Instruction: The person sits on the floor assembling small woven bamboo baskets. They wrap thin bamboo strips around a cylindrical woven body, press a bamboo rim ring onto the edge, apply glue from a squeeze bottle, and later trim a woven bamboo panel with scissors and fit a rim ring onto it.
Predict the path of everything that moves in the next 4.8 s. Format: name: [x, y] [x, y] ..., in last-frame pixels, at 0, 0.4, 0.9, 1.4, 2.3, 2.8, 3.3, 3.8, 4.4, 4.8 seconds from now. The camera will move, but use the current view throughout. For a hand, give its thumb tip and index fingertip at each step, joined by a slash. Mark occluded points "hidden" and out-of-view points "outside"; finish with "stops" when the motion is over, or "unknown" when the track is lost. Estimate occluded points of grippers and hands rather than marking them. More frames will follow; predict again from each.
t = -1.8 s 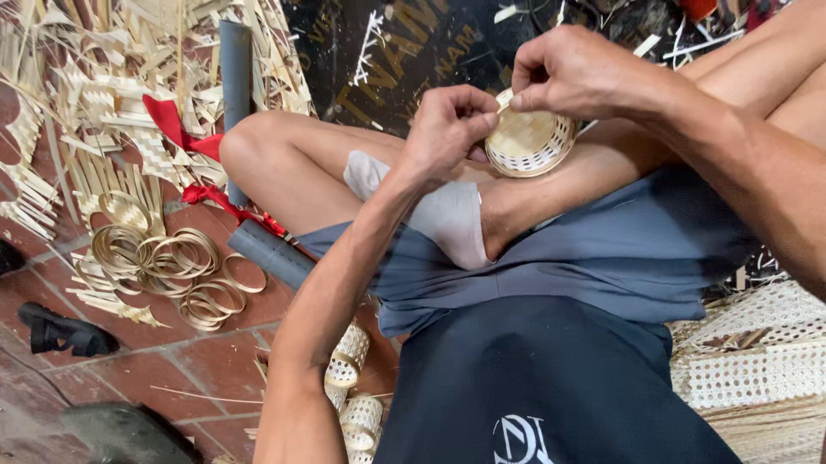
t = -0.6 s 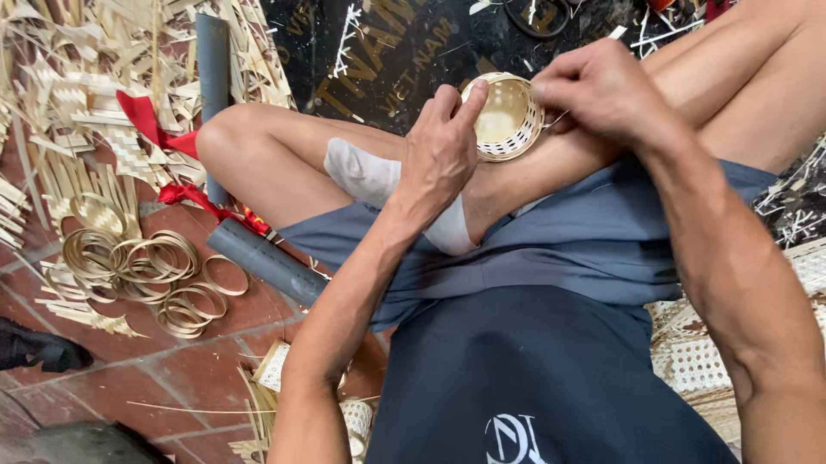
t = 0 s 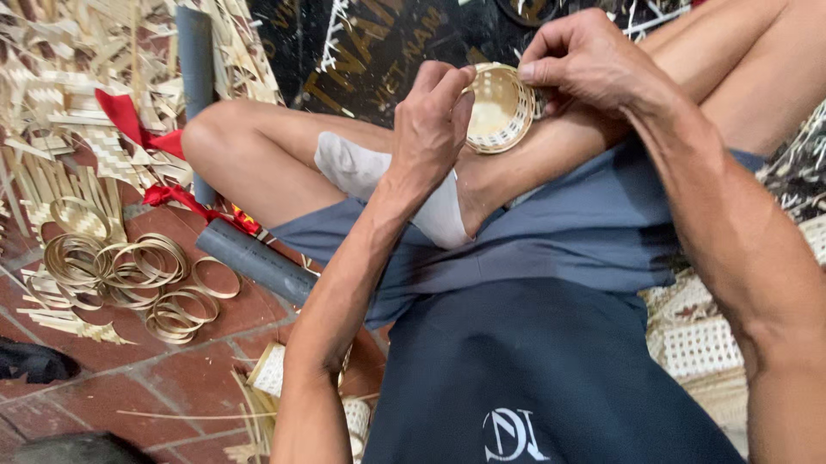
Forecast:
small woven bamboo basket with rim: [494, 108] [492, 65] [502, 97] [487, 92] [488, 101] [489, 207] [499, 274] [512, 289] [511, 343] [548, 358]
left hand: [465, 94]/[474, 75] [452, 48]/[467, 10] [472, 48]/[479, 41] [463, 93]/[476, 54] [448, 83]/[451, 47] [452, 157]/[464, 140] [467, 238]/[460, 232] [487, 253]/[491, 241] [487, 367]/[496, 320] [508, 413]/[510, 365]
right hand: [521, 70]/[526, 78] [507, 31]/[509, 18] [513, 53]/[511, 43] [488, 55]/[485, 43] [490, 55]/[490, 47] [502, 159]/[489, 145] [506, 229]/[497, 214] [531, 255]/[520, 237] [559, 348]/[546, 309] [622, 436]/[619, 378]

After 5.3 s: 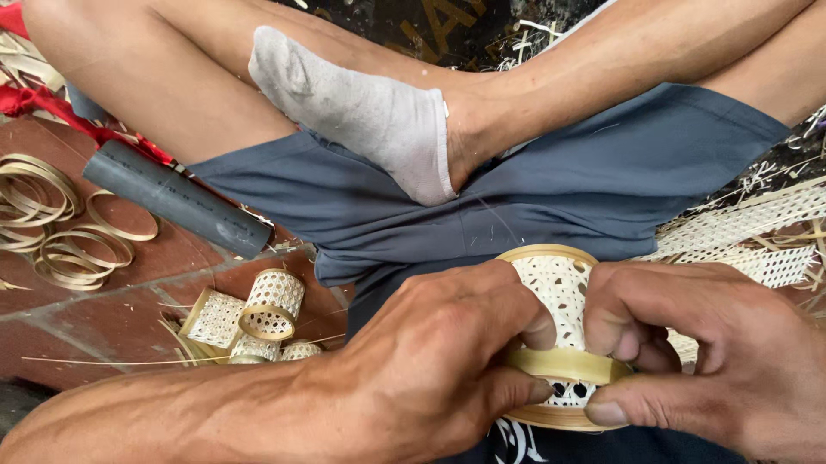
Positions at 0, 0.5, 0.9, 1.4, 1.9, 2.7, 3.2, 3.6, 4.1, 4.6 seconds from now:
small woven bamboo basket with rim: [555, 335] [565, 326] [553, 240] [482, 132] [488, 130] [488, 164] [489, 164] [496, 156] [496, 139] [499, 150]
left hand: [535, 402]/[538, 351] [550, 371]/[545, 326] [497, 271]/[507, 225] [440, 127]/[450, 87] [449, 103]/[473, 59] [462, 150]/[493, 109] [467, 165]/[497, 121] [472, 143]/[494, 103] [471, 102]/[484, 83] [476, 124]/[489, 98]
right hand: [611, 412]/[627, 356] [610, 379]/[626, 327] [620, 250]/[628, 222] [521, 137]/[541, 90] [532, 106]/[512, 69] [501, 122]/[493, 119] [524, 134]/[505, 107] [511, 110]/[510, 79] [527, 96]/[549, 102] [525, 103]/[551, 102]

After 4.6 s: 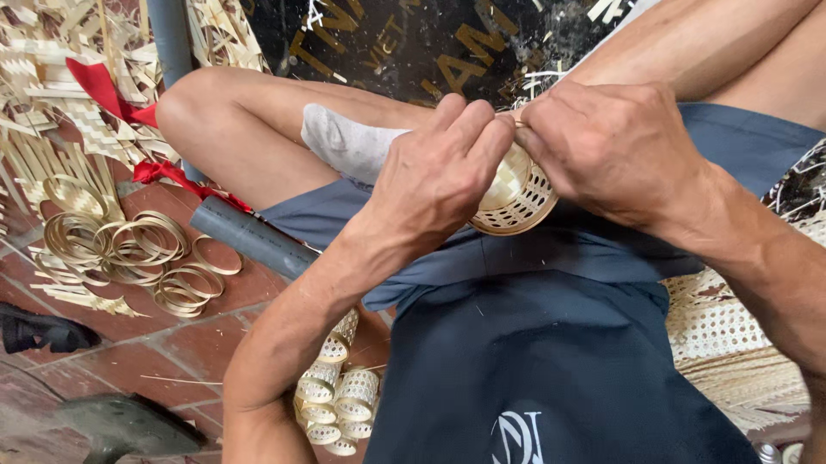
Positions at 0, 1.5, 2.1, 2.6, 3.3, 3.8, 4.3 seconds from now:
small woven bamboo basket with rim: [511, 180] [426, 172] [389, 191] [389, 202] [386, 222] [439, 215] [462, 222]
left hand: [489, 159]/[496, 136] [423, 217]/[399, 184] [386, 222]/[373, 199] [402, 231]/[383, 215] [382, 227]/[372, 205] [431, 239]/[421, 212] [457, 228]/[453, 214]
right hand: [530, 137]/[554, 134] [470, 193]/[458, 165] [424, 198]/[408, 181] [434, 210]/[425, 189] [412, 205]/[408, 194] [434, 221]/[424, 206] [471, 201]/[472, 191]

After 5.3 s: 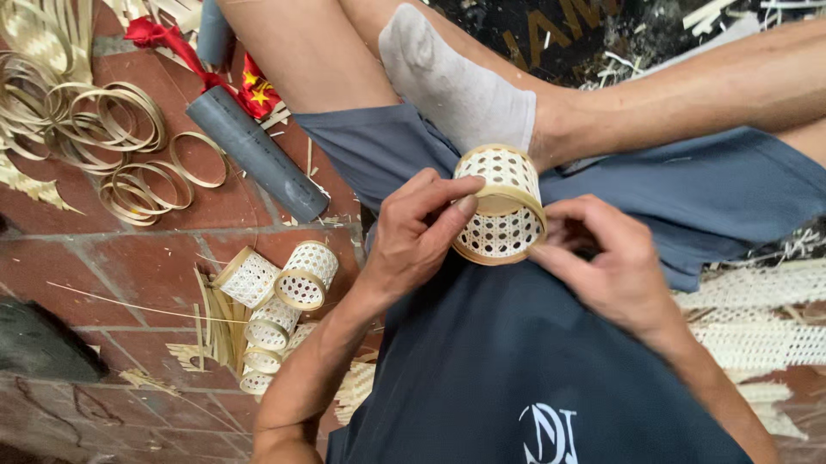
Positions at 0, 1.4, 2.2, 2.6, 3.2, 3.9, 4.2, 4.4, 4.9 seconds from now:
small woven bamboo basket with rim: [497, 204] [508, 207] [535, 174] [536, 156] [583, 175] [559, 161] [531, 117] [504, 71] [501, 47]
left hand: [464, 200]/[473, 180] [519, 207]/[502, 196] [527, 125]/[539, 106] [514, 90]/[540, 75] [491, 236]/[546, 65] [525, 228]/[538, 78] [522, 193]/[495, 36] [513, 176]/[440, 0] [524, 93]/outside
right hand: [533, 246]/[542, 214] [541, 212]/[542, 198] [575, 133]/[583, 116] [572, 100]/[572, 85] [636, 126]/[647, 104] [668, 92]/[653, 78] outside outside outside

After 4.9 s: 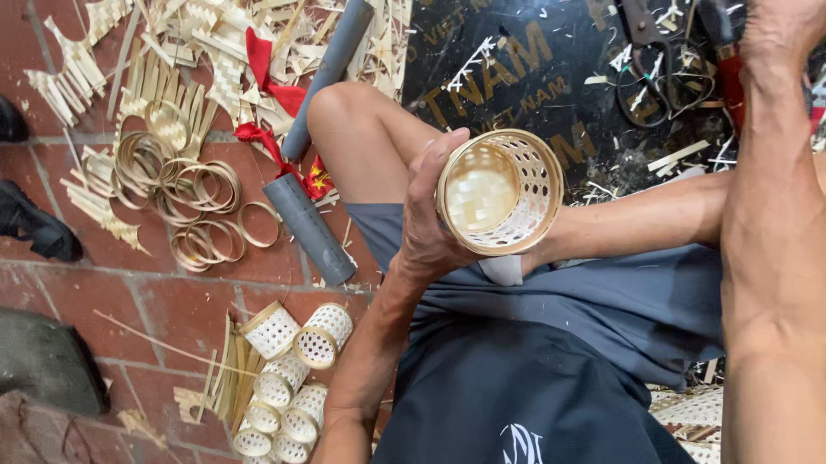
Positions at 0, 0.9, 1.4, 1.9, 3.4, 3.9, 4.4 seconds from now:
small woven bamboo basket with rim: [499, 192] [509, 209] [527, 201] [475, 225] [557, 121] [588, 151] [582, 160]
left hand: [518, 220]/[440, 149] [539, 237]/[454, 180] [465, 240]/[473, 185] [464, 229]/[468, 214] [529, 95]/[533, 106] [564, 140]/[563, 143] [551, 164]/[551, 164]
right hand: outside [560, 242]/[572, 209] [545, 251]/[557, 238] [500, 237]/[506, 219] [600, 82]/[602, 83] [578, 95]/[580, 107] [570, 122]/[578, 122]

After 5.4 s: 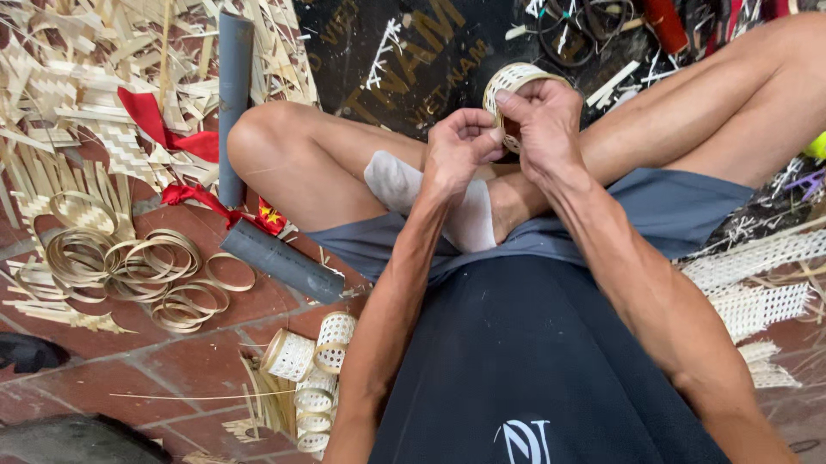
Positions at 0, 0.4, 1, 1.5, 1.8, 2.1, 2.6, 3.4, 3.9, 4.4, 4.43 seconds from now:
small woven bamboo basket with rim: [521, 101] [517, 104] [520, 96] [514, 101] [514, 102] [515, 105] [514, 101] [510, 107] [486, 121] [478, 122] [478, 120]
left hand: [501, 129]/[497, 118] [503, 128]/[495, 120] [498, 132]/[493, 122] [497, 139]/[491, 124] [505, 140]/[493, 124] [499, 142]/[492, 124] [503, 144]/[493, 124] [504, 141]/[490, 133] [493, 163]/[476, 149] [481, 173]/[466, 158] [481, 172]/[466, 157]
right hand: [495, 92]/[504, 93] [492, 98]/[501, 102] [487, 100]/[499, 107] [484, 112]/[498, 121] [498, 92]/[504, 104] [485, 115]/[500, 124] [493, 114]/[505, 118] [497, 98]/[505, 100] [505, 112]/[493, 111] [508, 106]/[492, 101] [507, 106]/[492, 101]

